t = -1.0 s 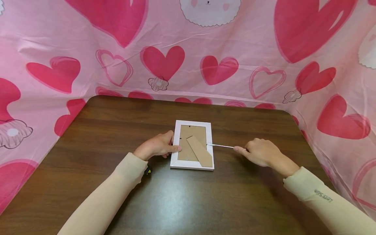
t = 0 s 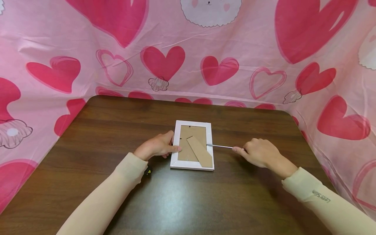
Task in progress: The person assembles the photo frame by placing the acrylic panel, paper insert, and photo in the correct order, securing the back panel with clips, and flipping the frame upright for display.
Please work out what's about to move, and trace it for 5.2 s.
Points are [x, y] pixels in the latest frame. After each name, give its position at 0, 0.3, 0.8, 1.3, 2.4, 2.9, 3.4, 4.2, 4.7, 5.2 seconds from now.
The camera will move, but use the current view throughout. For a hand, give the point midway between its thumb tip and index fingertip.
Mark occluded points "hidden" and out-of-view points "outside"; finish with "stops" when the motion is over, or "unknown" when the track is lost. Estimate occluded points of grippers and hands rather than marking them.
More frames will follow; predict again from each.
screwdriver with black and yellow handle: [241, 149] [241, 148] [240, 147] [240, 147] [240, 146] [240, 143] [238, 139] [227, 132] [224, 130] [237, 139]
right hand: [243, 155] [243, 155] [243, 154] [243, 153] [244, 153] [244, 148] [242, 143] [230, 133] [228, 133] [238, 142]

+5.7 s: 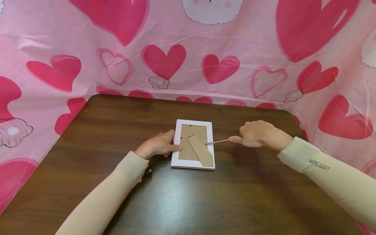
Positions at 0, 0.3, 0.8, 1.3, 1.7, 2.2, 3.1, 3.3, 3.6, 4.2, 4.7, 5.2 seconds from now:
screwdriver with black and yellow handle: [239, 138] [237, 139] [238, 139] [238, 140] [236, 137] [234, 135] [244, 132] [250, 128] [257, 130] [259, 132] [260, 134] [260, 138]
right hand: [238, 142] [237, 142] [239, 143] [238, 143] [237, 142] [235, 141] [239, 134] [247, 130] [255, 131] [257, 133] [259, 134] [259, 138]

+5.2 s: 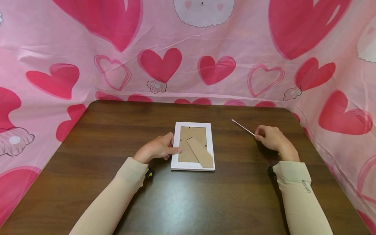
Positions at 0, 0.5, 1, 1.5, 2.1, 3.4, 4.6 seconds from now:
white photo frame: [193, 146] [193, 146] [193, 145] [193, 146] [193, 146] [192, 138] [192, 133]
left hand: [176, 150] [177, 149] [176, 149] [176, 150] [176, 152] [175, 137] [183, 129]
right hand: [258, 137] [258, 138] [257, 136] [257, 133] [237, 127] [218, 126] [212, 117]

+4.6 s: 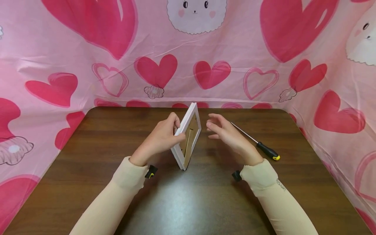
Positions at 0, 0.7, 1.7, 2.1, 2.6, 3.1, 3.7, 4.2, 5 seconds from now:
white photo frame: [189, 136] [194, 137] [200, 139] [198, 140] [199, 142] [200, 143] [201, 144] [201, 145] [202, 148]
left hand: [180, 132] [194, 135] [210, 144] [213, 149] [199, 149] [188, 153] [184, 159] [183, 166] [185, 163]
right hand: [208, 120] [208, 113] [212, 114] [212, 120] [213, 121] [214, 121] [215, 122] [213, 125] [215, 131]

